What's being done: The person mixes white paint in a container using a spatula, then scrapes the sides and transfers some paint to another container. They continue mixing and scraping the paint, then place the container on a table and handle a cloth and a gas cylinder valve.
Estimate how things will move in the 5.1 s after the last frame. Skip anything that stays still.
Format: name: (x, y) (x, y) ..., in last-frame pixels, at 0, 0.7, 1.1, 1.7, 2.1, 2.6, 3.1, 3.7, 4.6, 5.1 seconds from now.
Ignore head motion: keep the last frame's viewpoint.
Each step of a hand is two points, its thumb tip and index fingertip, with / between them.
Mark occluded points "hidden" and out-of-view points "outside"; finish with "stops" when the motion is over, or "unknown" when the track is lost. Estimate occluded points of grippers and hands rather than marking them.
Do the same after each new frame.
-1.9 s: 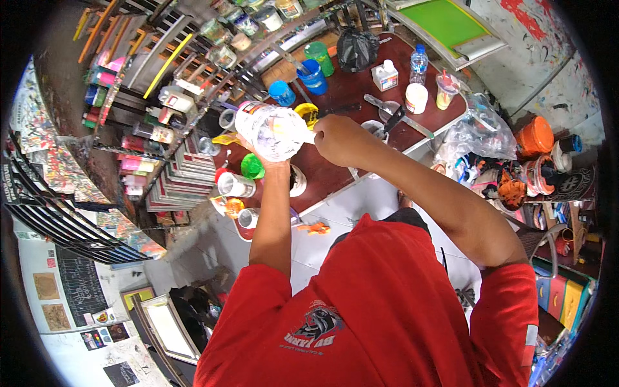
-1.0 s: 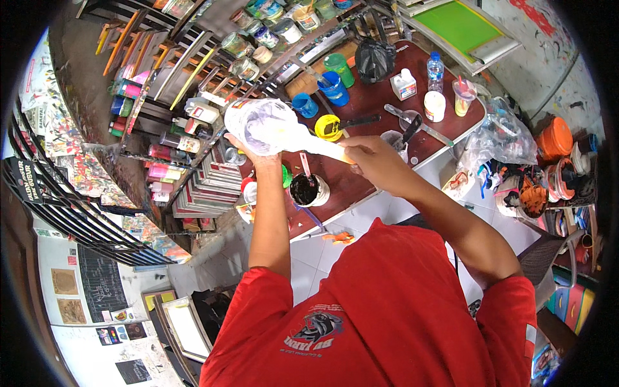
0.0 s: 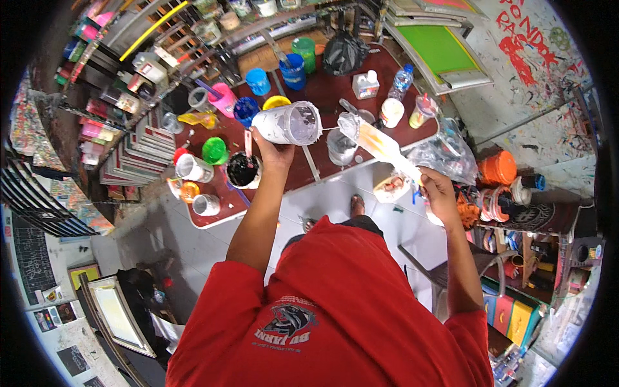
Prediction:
white tub of white paint: (287, 124) (298, 162) (301, 160) (297, 162) (297, 161) (286, 172) (281, 162) stops
orange spatula coated in white paint: (382, 148) (363, 158) (361, 166) (370, 183) (391, 167) (377, 128) (363, 124) (371, 122) stops
left hand: (251, 126)/(270, 112) (269, 170)/(286, 161) (273, 169)/(289, 160) (269, 171)/(286, 163) (275, 173)/(290, 164) (281, 185)/(298, 186) (291, 221)/(301, 230) (310, 210)/(310, 219) (452, 184)/(453, 199) (490, 190)/(483, 189)
right hand: (422, 176)/(414, 170) (398, 187)/(392, 175) (389, 208)/(383, 191) (398, 218)/(392, 205) (409, 202)/(408, 193) (399, 153)/(393, 153) (381, 139)/(380, 135) (403, 190)/(409, 189) (493, 205)/(506, 211) (502, 201)/(503, 202)

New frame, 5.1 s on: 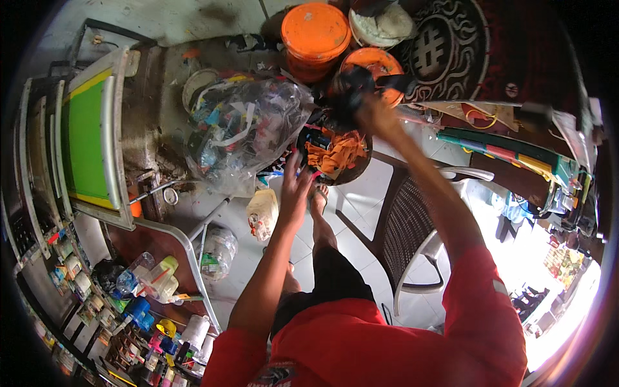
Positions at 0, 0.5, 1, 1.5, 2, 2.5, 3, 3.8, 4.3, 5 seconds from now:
black cloth rag: (350, 95) (293, 220) (318, 271) (350, 341) (314, 352) (273, 344) (273, 320) (267, 282) (363, 160) (379, 88)
left hand: (304, 168)/(303, 158) (274, 198)/(300, 197) (292, 384)/(352, 351) outside/(344, 367) (324, 374)/(318, 354) (253, 321)/(273, 327) (274, 363)/(265, 332) (243, 263)/(265, 262) (350, 256)/(369, 220) (255, 338)/(249, 338)
right hand: (356, 113)/(362, 104) (313, 291)/(313, 278) (357, 275)/(366, 269) (359, 351)/(363, 337) (321, 350)/(305, 345) (287, 369)/(284, 364) (262, 298)/(267, 267) (293, 318)/(270, 314) (365, 177)/(383, 168) (240, 328)/(211, 314)

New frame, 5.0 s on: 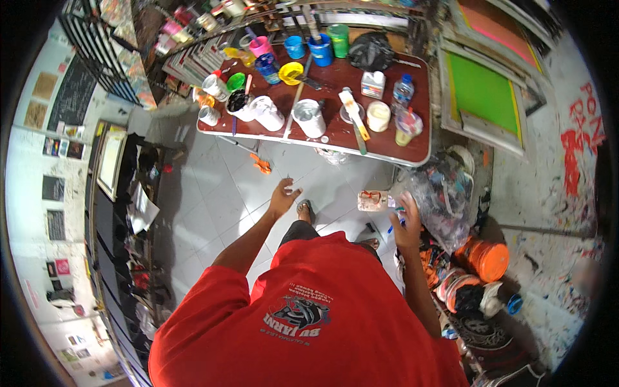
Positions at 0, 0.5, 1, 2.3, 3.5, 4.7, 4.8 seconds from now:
white tub of grey paint: (309, 118) (314, 117) (296, 125) (151, 237) (118, 208) (109, 210) (109, 211)
black-handled slotted spatula: (321, 113) (321, 113) (272, 95) (118, 239) (88, 204) stops
left hand: (301, 191)/(292, 180) (326, 139)/(316, 118) (314, 143)/(304, 118) (167, 235)/(154, 230) (130, 210)/(126, 212) (113, 207)/(114, 204) (111, 208)/(114, 204)
right hand: (391, 215)/(406, 193) (324, 105)/(339, 93) (277, 72)/(282, 84) (106, 249)/(116, 244) (79, 202)/(85, 200) (72, 197)/(79, 196) (77, 203)/(80, 203)

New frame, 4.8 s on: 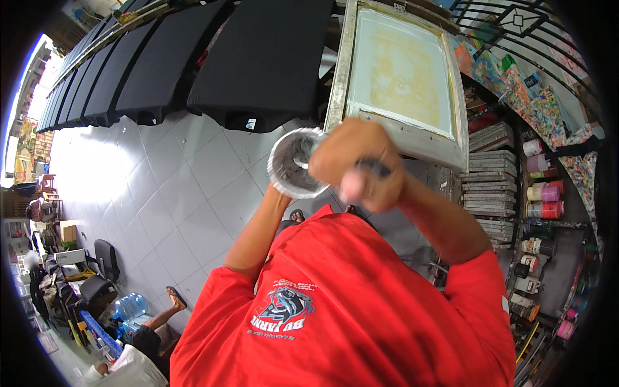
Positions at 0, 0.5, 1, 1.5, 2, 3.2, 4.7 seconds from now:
white tub of grey paint: (300, 163) (299, 173) (283, 180) (275, 194) (276, 187) (276, 189) (299, 167)
black-handled slotted spatula: (334, 166) (288, 168) (282, 220) (253, 218) (257, 223) (272, 245) (317, 227)
left hand: (306, 147)/(317, 139) (269, 154)/(296, 149) (255, 159)/(281, 145) (259, 171)/(282, 156) (267, 172)/(286, 161) (255, 177)/(277, 165) (254, 165)/(289, 142)
right hand: (346, 189)/(340, 184) (330, 199)/(351, 187) (294, 220)/(316, 213) (298, 223)/(314, 225) (272, 190)/(294, 199) (261, 271)/(284, 249) (425, 278)/(378, 240)

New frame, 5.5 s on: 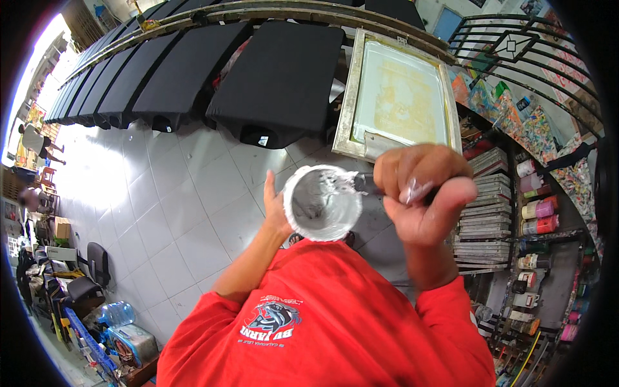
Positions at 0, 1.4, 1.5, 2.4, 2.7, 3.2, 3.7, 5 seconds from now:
white tub of grey paint: (322, 202) (324, 188) (325, 195) (316, 195) (322, 219) (312, 196) (291, 192) (302, 183)
black-handled slotted spatula: (364, 183) (331, 164) (311, 173) (343, 166) (407, 200) (347, 178) (329, 174) (318, 168)
left hand: (270, 170)/(311, 167) (301, 164)/(330, 175) (311, 165)/(331, 173) (286, 166)/(316, 168) (323, 177)/(344, 197) (287, 158)/(319, 159) (265, 173)/(289, 154) (266, 174)/(288, 162)
right hand: (470, 200)/(405, 198) (418, 194)/(361, 178) (429, 205)/(363, 189) (434, 222)/(377, 184) (464, 264)/(377, 221) (454, 296)/(403, 243) (436, 186)/(384, 190) (389, 133)/(363, 159)

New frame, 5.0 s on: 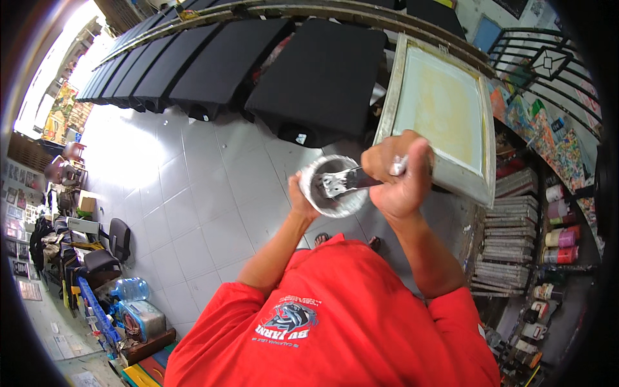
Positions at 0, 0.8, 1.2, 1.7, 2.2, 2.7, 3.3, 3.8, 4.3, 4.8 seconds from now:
white tub of grey paint: (335, 186) (336, 198) (291, 189) (286, 205) (266, 205) (269, 179) (282, 176) (296, 184) (313, 174) (360, 148)
black-handled slotted spatula: (356, 178) (363, 186) (338, 188) (298, 180) (329, 197) (293, 217) (334, 200) (332, 174) (348, 205) (422, 199)
left hand: (300, 174)/(323, 164) (297, 185)/(320, 177) (253, 191)/(271, 179) (254, 203)/(270, 200) (227, 204)/(236, 181) (230, 162)/(252, 138) (249, 165)/(270, 147) (262, 165)/(287, 153) (274, 154)/(302, 138) (322, 134)/(348, 126)
right hand: (429, 150)/(401, 172) (457, 164)/(422, 177) (369, 186)/(361, 178) (323, 164)/(310, 159) (343, 208)/(353, 205) (312, 230)/(313, 250) (356, 207)/(340, 222) (364, 200)/(344, 182) (377, 218)/(357, 212) (449, 224)/(436, 207)

